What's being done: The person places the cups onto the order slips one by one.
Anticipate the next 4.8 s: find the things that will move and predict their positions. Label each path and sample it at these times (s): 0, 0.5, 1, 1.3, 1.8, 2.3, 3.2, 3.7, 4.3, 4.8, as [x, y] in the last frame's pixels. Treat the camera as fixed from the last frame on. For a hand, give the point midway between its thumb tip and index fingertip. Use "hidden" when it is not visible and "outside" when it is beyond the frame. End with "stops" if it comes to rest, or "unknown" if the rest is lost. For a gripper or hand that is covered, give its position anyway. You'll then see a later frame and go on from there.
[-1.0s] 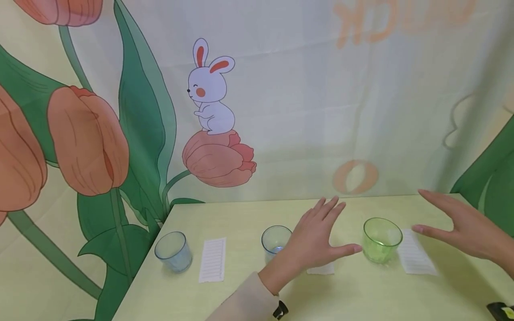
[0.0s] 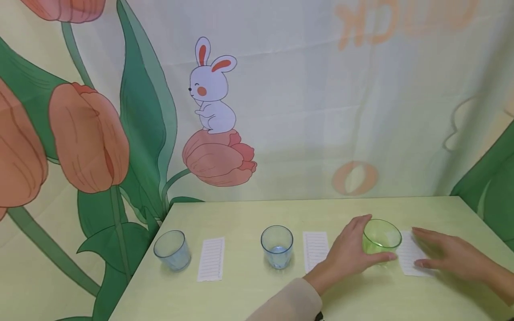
green translucent cup: [381, 241] [381, 241] [382, 240] [382, 240] [382, 241] [382, 240] [381, 240] [381, 239] [401, 235] [410, 236]
left hand: [373, 227] [372, 224] [373, 224] [373, 224] [373, 224] [373, 225] [372, 227] [373, 227] [390, 223] [399, 223]

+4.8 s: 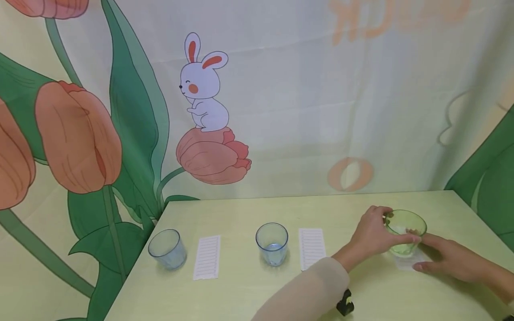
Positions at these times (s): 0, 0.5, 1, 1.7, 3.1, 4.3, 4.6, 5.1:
left hand: [393, 219] [396, 221] [400, 223] [401, 223] [383, 221] [272, 213] [266, 222] [266, 230]
right hand: [398, 240] [398, 239] [399, 238] [399, 238] [412, 225] [342, 223] [326, 230] [316, 238]

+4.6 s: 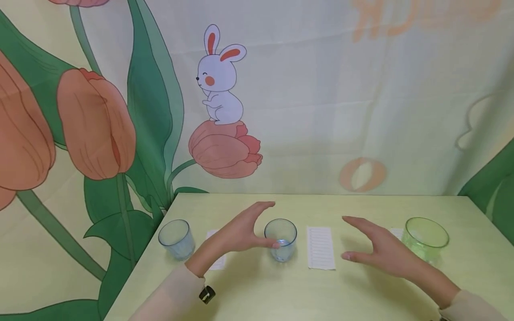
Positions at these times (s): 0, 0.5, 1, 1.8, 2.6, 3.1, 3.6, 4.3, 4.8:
clear blue cup: [281, 240] [281, 240] [281, 240] [281, 240] [291, 238] [319, 234] [323, 236] stops
left hand: [276, 218] [276, 227] [277, 226] [279, 228] [289, 225] [313, 222] [316, 224] stops
right hand: [336, 229] [325, 237] [325, 239] stops

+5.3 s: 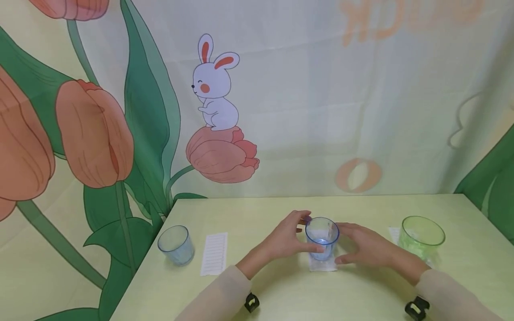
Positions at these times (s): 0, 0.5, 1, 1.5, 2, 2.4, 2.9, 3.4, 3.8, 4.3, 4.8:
left hand: [312, 224] [283, 206] [241, 201] [205, 210] [181, 221] [179, 230] [181, 232] [182, 232] stops
right hand: [327, 236] [332, 223] [313, 217] [285, 220] [256, 231] [238, 233] [226, 245] stops

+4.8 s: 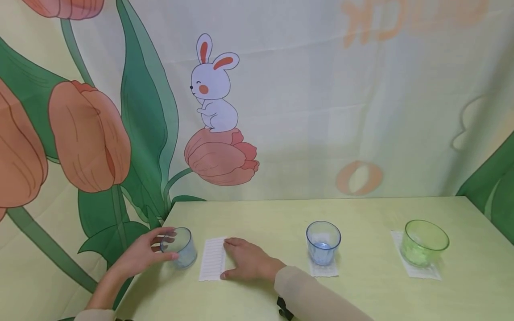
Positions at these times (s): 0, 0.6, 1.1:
grey-blue translucent cup: [179, 247] [203, 243] [209, 245]
left hand: [183, 235] [205, 231] [212, 233]

